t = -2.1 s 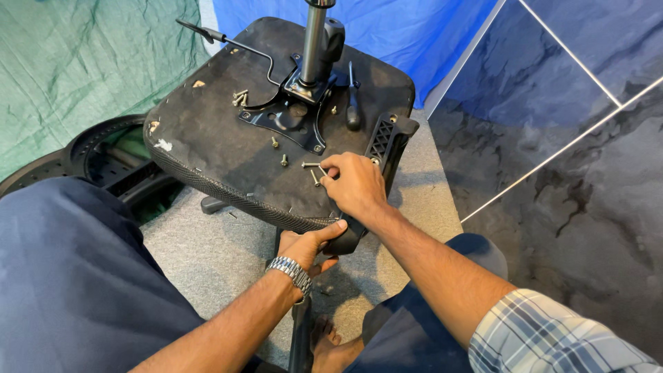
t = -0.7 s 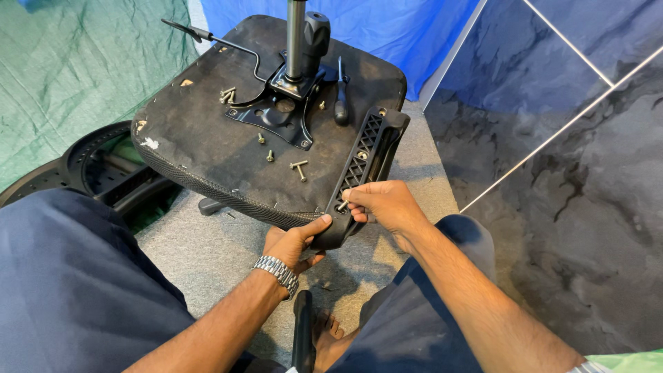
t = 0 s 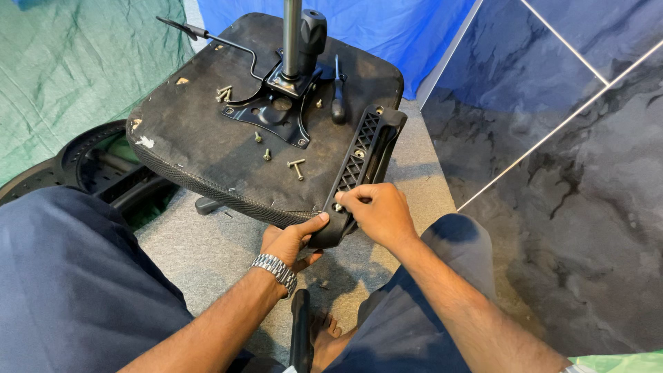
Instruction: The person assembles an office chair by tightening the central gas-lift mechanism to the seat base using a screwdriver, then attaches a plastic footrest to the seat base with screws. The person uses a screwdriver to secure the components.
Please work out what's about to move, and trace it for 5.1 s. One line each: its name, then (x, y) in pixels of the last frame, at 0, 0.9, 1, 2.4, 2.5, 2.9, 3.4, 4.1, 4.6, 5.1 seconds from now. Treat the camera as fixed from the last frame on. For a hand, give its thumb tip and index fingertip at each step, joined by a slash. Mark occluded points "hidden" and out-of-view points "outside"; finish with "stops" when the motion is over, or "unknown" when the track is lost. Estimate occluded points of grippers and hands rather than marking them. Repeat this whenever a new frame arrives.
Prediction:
black-handled screwdriver: (338, 93) (338, 93) (338, 93) (338, 93) (338, 93) (338, 93) (338, 93) (331, 88) (337, 94) (395, 86)
left hand: (323, 214)/(314, 230) (322, 213)/(314, 226) (322, 213)/(314, 228) (323, 214)/(317, 226) (322, 213)/(316, 229) (323, 214)/(316, 228) (324, 214)/(317, 230) (323, 219)/(312, 225) (324, 221)/(318, 227) (326, 217)/(287, 225)
right hand: (340, 198)/(339, 198) (340, 210)/(340, 193) (339, 208)/(338, 199) (333, 209)/(346, 209) (333, 210)/(346, 207) (332, 208)/(340, 207) (333, 207)/(342, 203) (315, 116)/(321, 95) (335, 112)/(336, 94) (410, 61)/(445, 43)

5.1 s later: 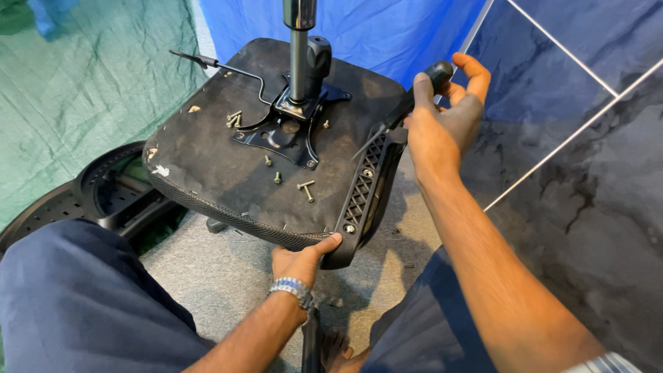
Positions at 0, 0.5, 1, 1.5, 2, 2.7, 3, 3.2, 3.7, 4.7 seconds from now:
black-handled screwdriver: (404, 108) (394, 160) (391, 168) (376, 172) (371, 172) (366, 164) (370, 165) (374, 166) (384, 168) (379, 166)
left hand: (337, 236)/(299, 244) (339, 234)/(309, 214) (339, 233)/(326, 218) (341, 233)/(324, 212) (341, 233)/(339, 221) (361, 192)/(342, 137) (381, 172)/(356, 125) (384, 170)/(363, 135) (389, 177)/(382, 146) (380, 176)/(363, 146)
right hand: (419, 84)/(453, 66) (397, 135)/(422, 107) (399, 144)/(419, 116) (380, 157)/(400, 121) (363, 165)/(379, 126) (362, 160)/(376, 127) (365, 155)/(376, 131) (379, 157)/(387, 126) (394, 160)/(403, 136) (375, 151)/(389, 133)

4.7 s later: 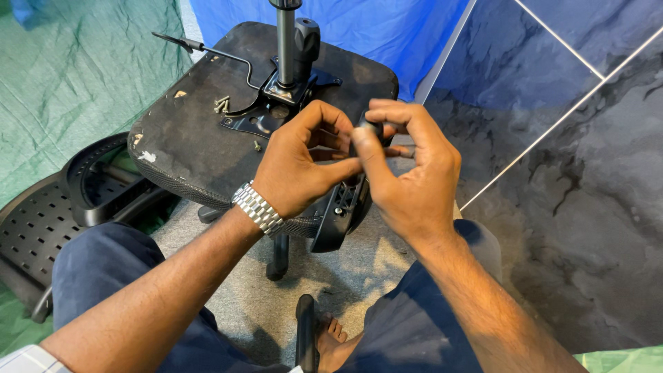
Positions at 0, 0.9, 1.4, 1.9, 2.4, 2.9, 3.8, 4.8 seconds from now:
left hand: (364, 163)/(347, 133) (366, 166)/(346, 123) (358, 165)/(341, 109) (364, 157)/(361, 119) (361, 161)/(345, 129) (362, 161)/(350, 127) (366, 159)/(356, 126) (355, 156)/(344, 124)

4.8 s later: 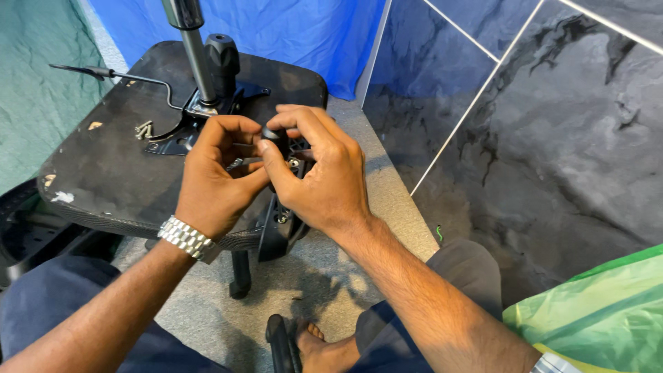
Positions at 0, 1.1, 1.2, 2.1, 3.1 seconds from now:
black-handled screwdriver: (276, 153) (269, 151) (267, 151) (261, 156) (259, 154)
right hand: (265, 143)/(272, 127) (264, 141)/(268, 129) (262, 143)/(271, 131) (264, 142)/(261, 127) (255, 139)/(253, 122)

